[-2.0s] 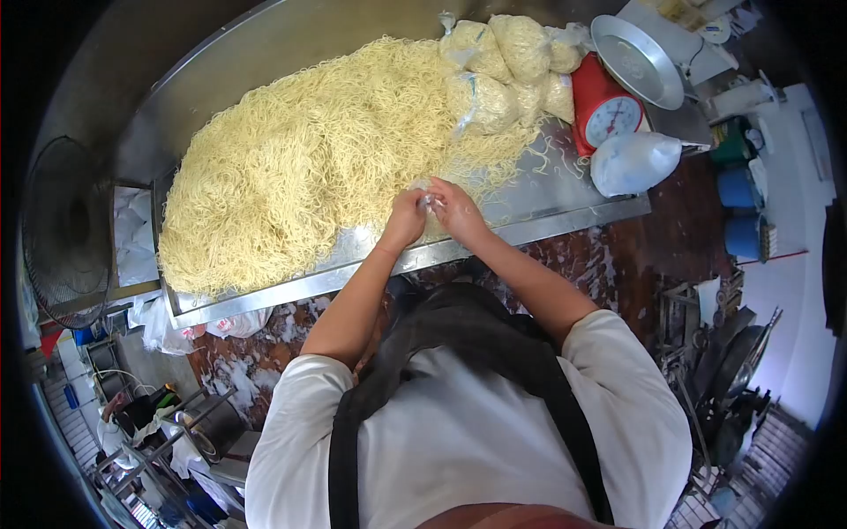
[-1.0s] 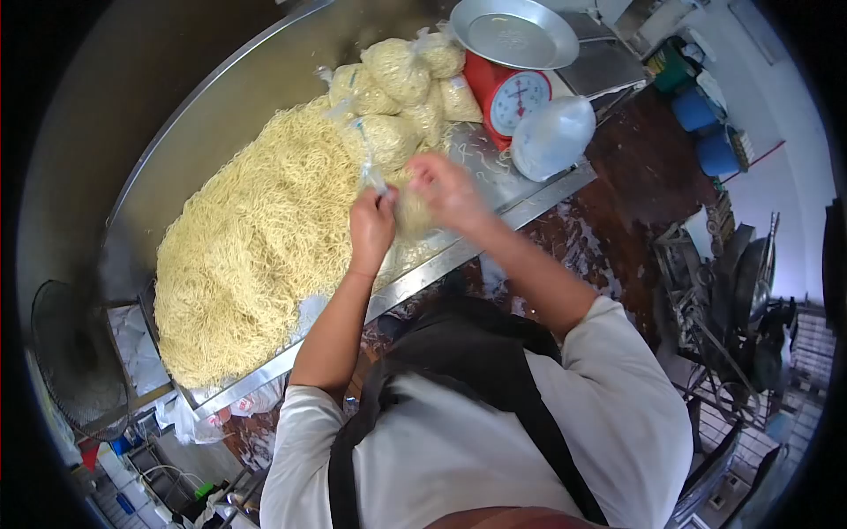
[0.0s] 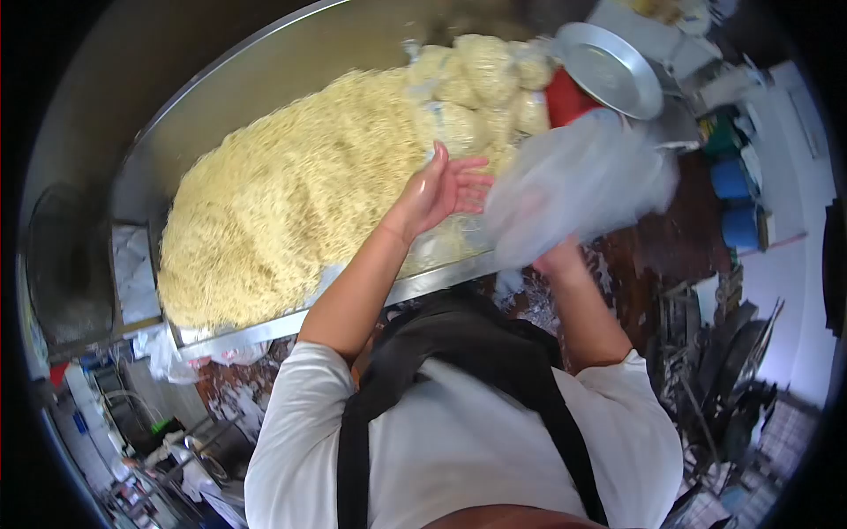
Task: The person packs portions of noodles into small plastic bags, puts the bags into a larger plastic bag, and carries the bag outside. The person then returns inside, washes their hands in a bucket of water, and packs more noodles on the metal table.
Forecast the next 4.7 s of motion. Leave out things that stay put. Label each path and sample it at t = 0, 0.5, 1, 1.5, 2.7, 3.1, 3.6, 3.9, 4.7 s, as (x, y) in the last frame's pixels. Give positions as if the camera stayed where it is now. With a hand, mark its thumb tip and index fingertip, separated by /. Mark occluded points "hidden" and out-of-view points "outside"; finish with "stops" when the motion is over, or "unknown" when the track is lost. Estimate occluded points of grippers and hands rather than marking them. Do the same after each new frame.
small clear plastic bag for noodles: (576, 185) (303, 249) (251, 264) (220, 220) (216, 222) (213, 230) (214, 241) (217, 243) (183, 273)
left hand: (438, 141)/(488, 165) (270, 249)/(263, 233) (204, 260)/(208, 256) (169, 196)/(172, 190) (225, 248)/(226, 248) (223, 249)/(225, 251) (225, 245)/(228, 247) (229, 246)/(231, 248) (179, 261)/(178, 242)
right hand: (531, 205)/(527, 188) (299, 249)/(301, 241) (321, 197)/(321, 163) (247, 147)/(249, 121) (242, 232)/(236, 219) (254, 239)/(233, 219) (236, 239)/(233, 225) (225, 241)/(230, 233) (237, 238)/(217, 209)

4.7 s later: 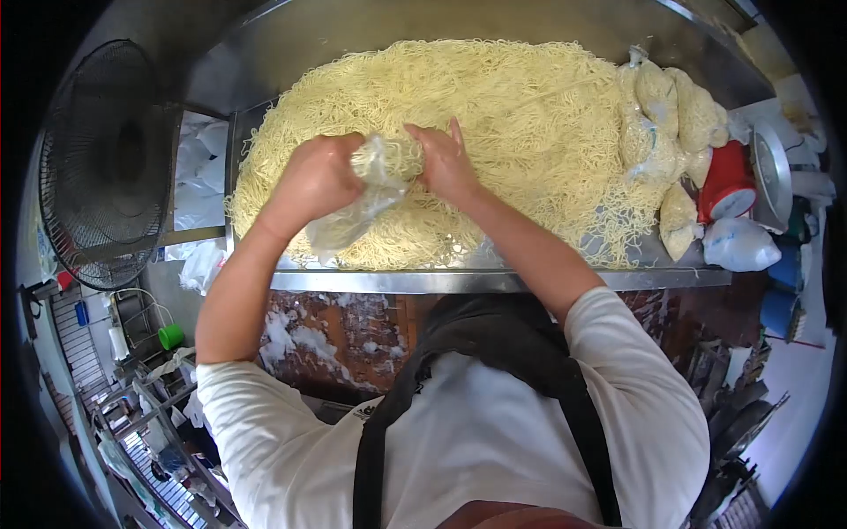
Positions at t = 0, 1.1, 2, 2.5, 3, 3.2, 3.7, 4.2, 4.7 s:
small clear plastic bag for noodles: (357, 198) (341, 180) (351, 182) (380, 184) (327, 192) (296, 208) (333, 204) (319, 207) (362, 209)
left hand: (355, 178)/(361, 150) (361, 208)/(349, 201) (325, 168)/(330, 175) (381, 196)/(382, 155) (315, 190)/(313, 164) (287, 201)/(285, 173) (333, 235)/(299, 209) (276, 189)/(285, 191) (327, 191)/(339, 203)
right hand: (418, 169)/(408, 124) (388, 203)/(380, 185) (352, 189)/(345, 171) (384, 196)/(379, 175) (373, 182)/(361, 163) (451, 122)/(435, 104) (492, 98)/(476, 71) (322, 204)/(325, 199) (390, 179)/(381, 157)

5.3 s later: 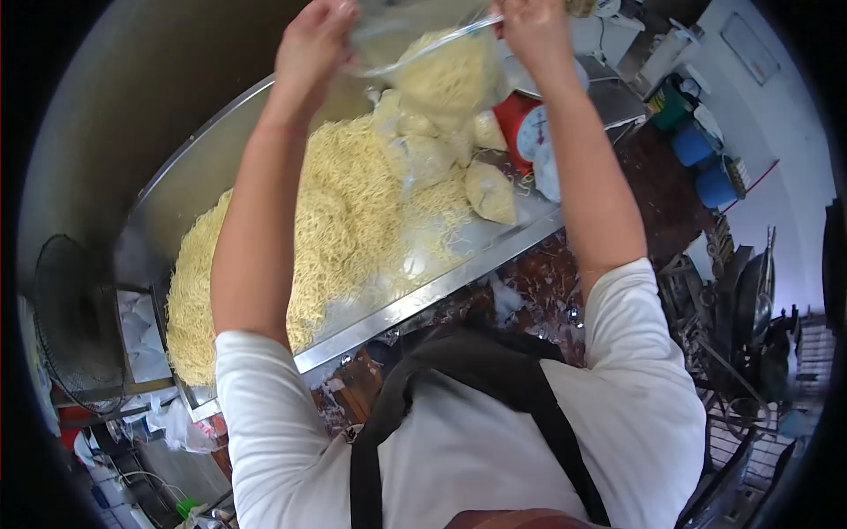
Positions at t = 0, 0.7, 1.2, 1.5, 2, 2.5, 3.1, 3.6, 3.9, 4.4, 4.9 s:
small clear plastic bag for noodles: (439, 63) (571, 62) (560, 66) (560, 62) (446, 240) (413, 258) (394, 253) (385, 276) (381, 281) (363, 266) (384, 262)
left hand: (350, 5)/(359, 15) (539, 21)/(531, 25) (534, 40)/(525, 41) (513, 8)/(519, 20) (404, 233)/(414, 239) (373, 260)/(385, 260) (355, 262)/(369, 255) (351, 279)/(363, 271) (364, 288)/(374, 277) (363, 287)/(374, 280) (345, 263)/(354, 267)
right hand: outside (605, 53)/(607, 47) (586, 57)/(597, 54) (594, 40)/(590, 29) (488, 218)/(477, 212) (421, 252)/(414, 249) (243, 102)/(231, 99) (350, 264)/(360, 239) (369, 269)/(354, 245) (182, 221)/(180, 205) (407, 246)/(398, 233)

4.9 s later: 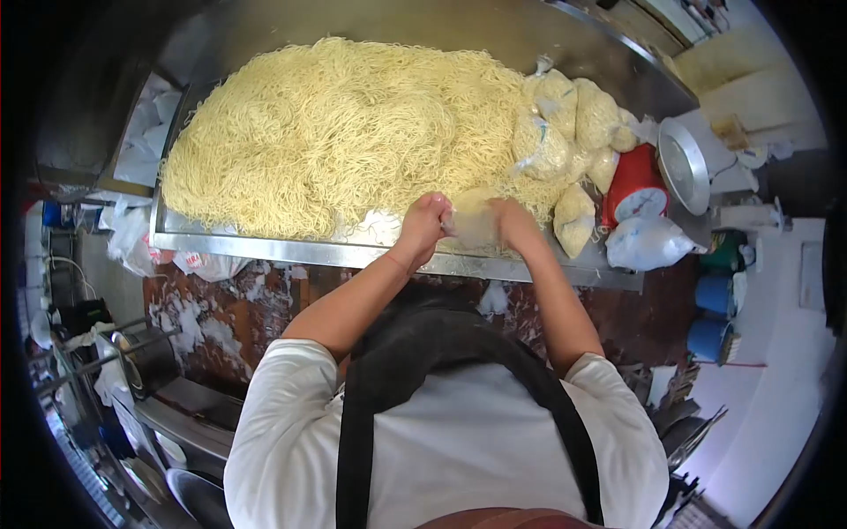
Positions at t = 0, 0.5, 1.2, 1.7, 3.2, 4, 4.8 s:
small clear plastic bag for noodles: (472, 221) (486, 229) (718, 177) (718, 192) (505, 243) (471, 226) (507, 230)
left hand: (443, 197)/(448, 208) (475, 203)/(469, 209) (705, 130)/(705, 127) (716, 156)/(708, 134) (516, 232)/(517, 226) (441, 217)/(450, 213) (485, 197)/(502, 217)
right hand: (498, 220)/(496, 201) (507, 213)/(510, 209) (745, 195)/(750, 183) (744, 211)/(749, 210) (482, 241)/(488, 219) (465, 217)/(465, 213) (508, 215)/(509, 211)

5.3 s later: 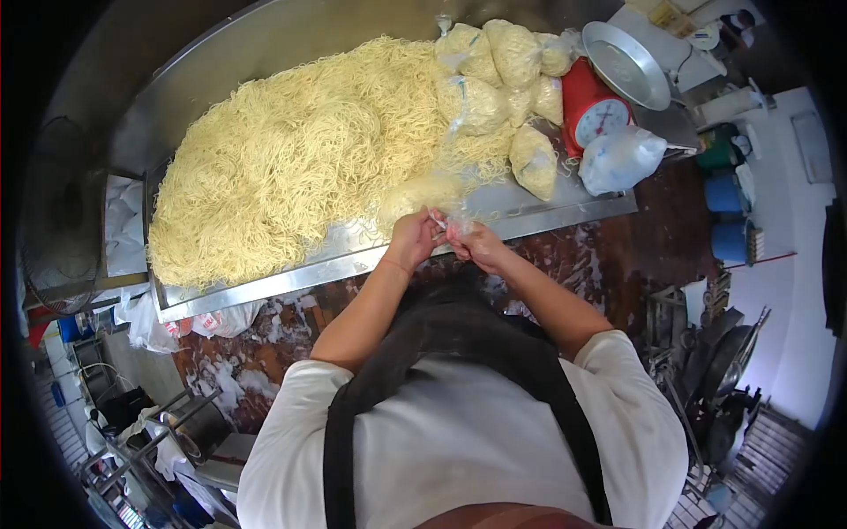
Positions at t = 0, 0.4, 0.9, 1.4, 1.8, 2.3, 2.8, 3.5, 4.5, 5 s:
small clear plastic bag for noodles: (420, 205) (409, 161) (414, 207) (421, 215) (427, 215) (557, 95) hidden hidden hidden hidden
left hand: (425, 204)/(439, 206) (418, 199)/(415, 201) (406, 199)/(416, 190) (406, 185)/(405, 171) (432, 193)/(428, 189) (573, 116)/(568, 80) (387, 378)/(362, 376) outside (565, 516)/(562, 512) outside
right hand: (447, 227)/(443, 227) (432, 189)/(430, 188) (416, 181)/(414, 168) (413, 198)/(406, 182) (436, 180)/(437, 181) (579, 74)/(578, 72) (433, 184)/(418, 170) outside outside (447, 504)/(435, 501)

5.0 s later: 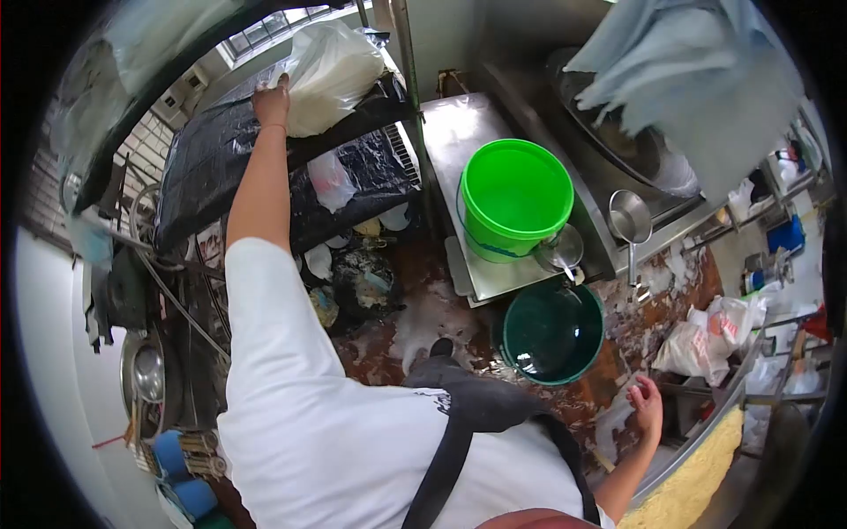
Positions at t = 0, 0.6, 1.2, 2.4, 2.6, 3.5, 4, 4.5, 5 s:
large white plastic carrier bag: (326, 79) (315, 83) (393, 192) outside outside outside outside outside outside
left hand: (287, 77)/(267, 85) (254, 84)/(253, 80) (362, 11)/(368, 11) outside outside outside outside outside outside
right hand: (632, 389)/(636, 380) (610, 363)/(616, 353) (573, 404)/(587, 382) outside outside outside outside outside outside

